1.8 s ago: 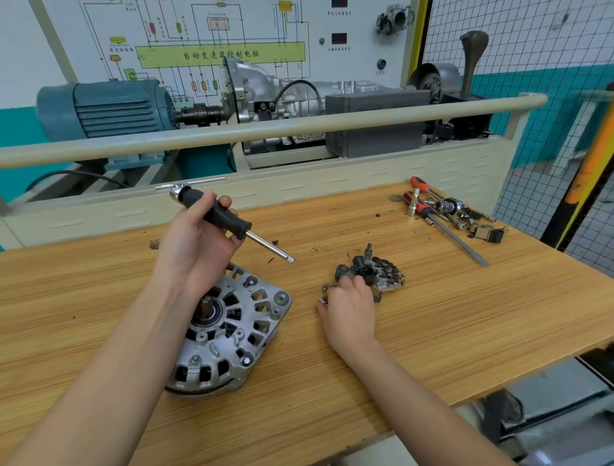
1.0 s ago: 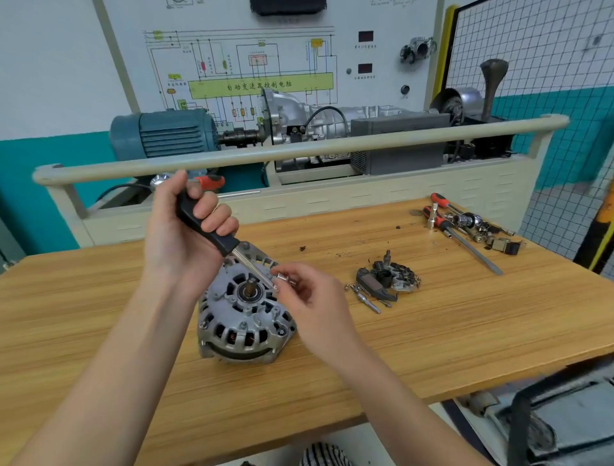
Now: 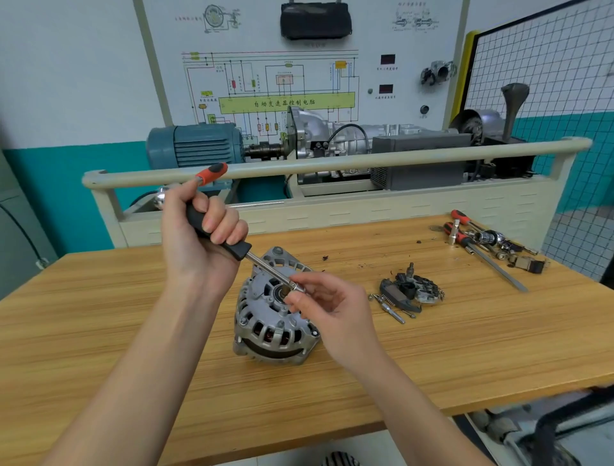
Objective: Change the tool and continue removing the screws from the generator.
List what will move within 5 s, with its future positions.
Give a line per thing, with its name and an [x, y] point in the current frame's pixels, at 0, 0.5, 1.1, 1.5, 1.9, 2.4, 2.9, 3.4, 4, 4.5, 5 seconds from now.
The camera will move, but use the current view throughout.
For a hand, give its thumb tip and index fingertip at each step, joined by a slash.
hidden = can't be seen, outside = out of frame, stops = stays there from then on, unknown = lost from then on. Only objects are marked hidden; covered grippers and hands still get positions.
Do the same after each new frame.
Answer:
ratchet wrench with black-handled extension: [207, 228] [197, 234] [196, 234] [193, 236] [165, 224] [154, 234] [178, 231] [183, 233] [208, 225] [310, 214] [290, 213]
short chrome bit socket: [297, 288] [296, 295] [298, 296] [295, 293] [263, 297] [258, 301] [275, 298] [279, 299] [294, 290] [350, 274] [335, 273]
long chrome socket: [393, 313] [393, 313] [393, 313] [393, 313] [393, 313] [393, 313] [393, 313] [393, 313] [393, 313] [392, 312] [374, 286]
left hand: [199, 181]/[199, 212] [168, 194]/[201, 230] [165, 198]/[204, 235] [162, 201]/[199, 233] [134, 184]/[172, 221] [122, 196]/[152, 227] [148, 195]/[175, 224] [158, 198]/[183, 227] [181, 186]/[213, 219] [304, 181]/[320, 215] [281, 179]/[299, 212]
right hand: [287, 295]/[285, 275] [286, 303]/[287, 287] [292, 303]/[287, 288] [282, 299]/[287, 267] [287, 312]/[285, 298] [272, 306]/[261, 303] [286, 305]/[280, 289] [291, 305]/[283, 298] [306, 297]/[298, 294] [390, 318]/[398, 308] [380, 294]/[375, 291]

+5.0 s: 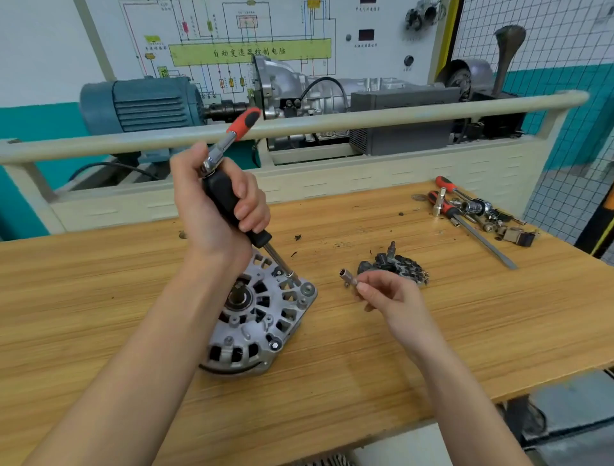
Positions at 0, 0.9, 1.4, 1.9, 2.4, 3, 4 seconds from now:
ratchet wrench with black-handled extension: [225, 198] outside outside [9, 282] [3, 281] outside [292, 226]
short chrome bit socket: [294, 278] [93, 360] [101, 370] [114, 372] [117, 373] [171, 319] hidden
long chrome socket: [349, 279] [164, 325] [142, 350] [140, 339] [157, 332] [206, 294] [350, 266]
left hand: [209, 149]/[239, 197] outside outside outside/[18, 283] outside/[12, 281] outside [272, 189]/[285, 197]
right hand: [356, 286]/[350, 283] [176, 315]/[171, 312] [160, 315]/[169, 313] [156, 340]/[156, 337] [167, 337]/[167, 333] [226, 273]/[203, 282] [324, 264]/[320, 257]

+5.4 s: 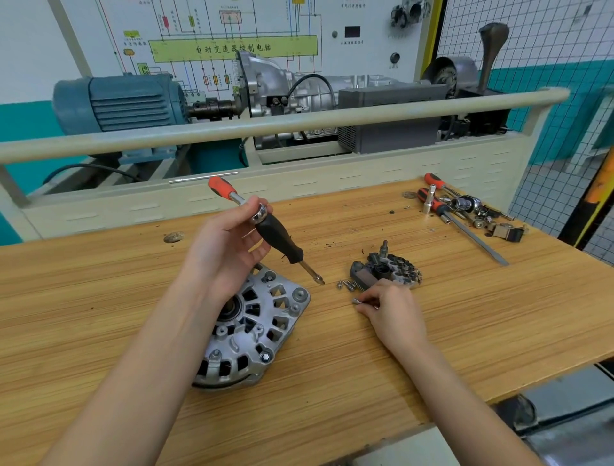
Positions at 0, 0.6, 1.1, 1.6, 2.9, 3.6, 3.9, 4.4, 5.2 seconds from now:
ratchet wrench with black-handled extension: [273, 233] [179, 213] [170, 258] [219, 261] [204, 249] [83, 334] [31, 350] [135, 317] [144, 310]
short chrome bit socket: [319, 280] [262, 286] [220, 369] [231, 365] [179, 419] [148, 465] outside outside [155, 455]
long chrome socket: [359, 302] [365, 311] [372, 324] [372, 324] [372, 324] [372, 324] [372, 324] hidden hidden
left hand: [261, 201]/[265, 204] [150, 139]/[167, 152] [169, 181]/[188, 202] [228, 193]/[249, 213] [290, 228]/[238, 275] [179, 304]/[122, 357] [152, 294]/[96, 335] [224, 319]/[168, 366] [223, 314]/[191, 356]
right hand: [355, 301]/[355, 292] [330, 293]/[323, 289] [277, 305]/[243, 302] [235, 321]/[217, 303] [202, 334]/[205, 289] [280, 147]/[282, 223] [212, 281]/[274, 376] [235, 146]/[269, 190] [247, 136]/[283, 177]

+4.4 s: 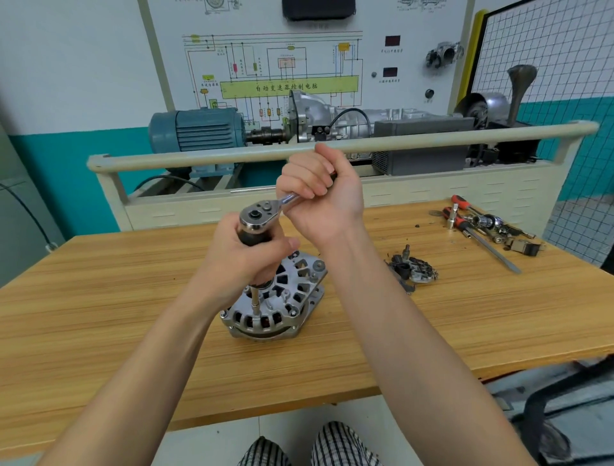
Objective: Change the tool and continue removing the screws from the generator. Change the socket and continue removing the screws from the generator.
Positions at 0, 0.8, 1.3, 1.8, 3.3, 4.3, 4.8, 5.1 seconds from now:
ratchet wrench with black-handled extension: [255, 237] [260, 234] [236, 212] [279, 182] [425, 204] [408, 197] [412, 187] [372, 195]
short chrome bit socket: [256, 309] [264, 303] [255, 291] [312, 280] [443, 267] [427, 252] [424, 253] [386, 281]
small chrome socket: hidden hidden hidden hidden hidden hidden [459, 192] [410, 183]
left hand: [302, 239]/[275, 256] [300, 238]/[283, 257] [276, 209]/[257, 234] [314, 172]/[296, 199] [434, 193]/[432, 199] [415, 184]/[413, 190] [429, 181]/[422, 185] [399, 187]/[381, 191]
right hand: [309, 155]/[327, 178] [317, 149]/[336, 170] [325, 128]/[331, 155] [337, 162]/[312, 151] [499, 247]/[494, 243] [508, 234]/[517, 238] [448, 198]/[456, 188] [413, 190]/[407, 178]

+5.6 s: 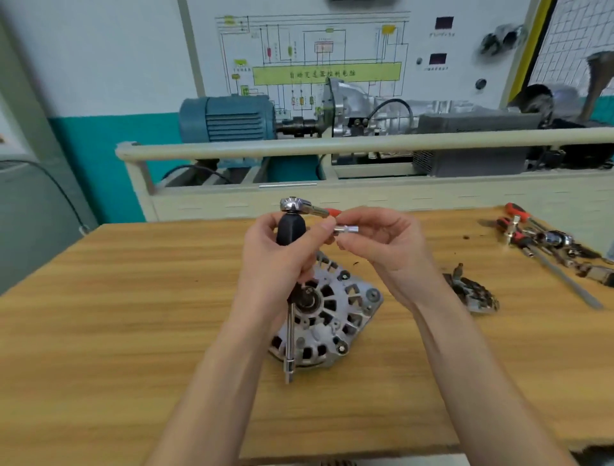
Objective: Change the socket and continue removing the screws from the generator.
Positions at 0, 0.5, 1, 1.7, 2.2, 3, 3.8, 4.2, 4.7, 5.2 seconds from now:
ratchet wrench with black-handled extension: [291, 233] [256, 240] [218, 227] [212, 232] [193, 197] [226, 202] [130, 204] [144, 213] [150, 225] [151, 219]
short chrome bit socket: [289, 370] [254, 379] [219, 353] [213, 363] [230, 326] [236, 332] [262, 266] [271, 268] [276, 271] [278, 278]
small chrome socket: [346, 229] [300, 233] [283, 297] [257, 341] [260, 325] hidden [280, 277] [287, 274] [288, 275] [294, 282]
left hand: [334, 221]/[313, 219] [290, 238]/[273, 223] [245, 217]/[234, 214] [236, 223]/[225, 217] [219, 172]/[209, 186] [255, 182]/[241, 197] [124, 162]/[122, 193] [143, 179]/[142, 200] [152, 194]/[147, 218] [153, 182]/[146, 211]
right hand: [337, 240]/[337, 221] [290, 244]/[286, 217] [274, 307]/[264, 293] [243, 336]/[245, 321] [240, 344]/[250, 321] [242, 337]/[265, 335] [276, 289]/[276, 270] [286, 279]/[278, 268] [294, 271]/[279, 271] [300, 271]/[279, 295]

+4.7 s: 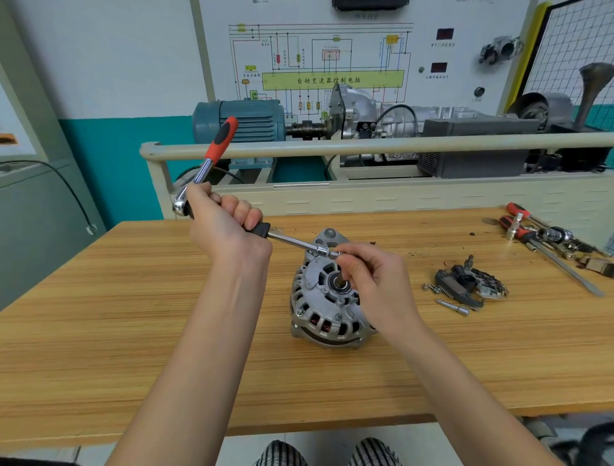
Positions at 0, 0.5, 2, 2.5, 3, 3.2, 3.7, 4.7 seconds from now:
ratchet wrench with black-handled extension: [216, 209] [221, 203] [297, 200] [329, 185] [343, 192] [285, 159] [293, 181] [255, 199]
short chrome bit socket: [323, 252] [328, 257] [362, 247] hidden hidden hidden hidden hidden
small chrome socket: [335, 255] [341, 261] [377, 262] hidden hidden hidden hidden [350, 260]
left hand: [216, 183]/[217, 203] [221, 171]/[221, 195] [298, 171]/[289, 191] [330, 160]/[325, 176] [350, 171]/[341, 182] [288, 135]/[285, 147] [299, 156]/[291, 166] [254, 166]/[252, 187]
right hand: [338, 252]/[328, 250] [346, 251]/[327, 272] [355, 240]/[371, 270] [382, 231]/[390, 259] [381, 230]/[391, 257] [424, 242]/[425, 275] [419, 289]/[429, 280] [341, 264]/[351, 252]

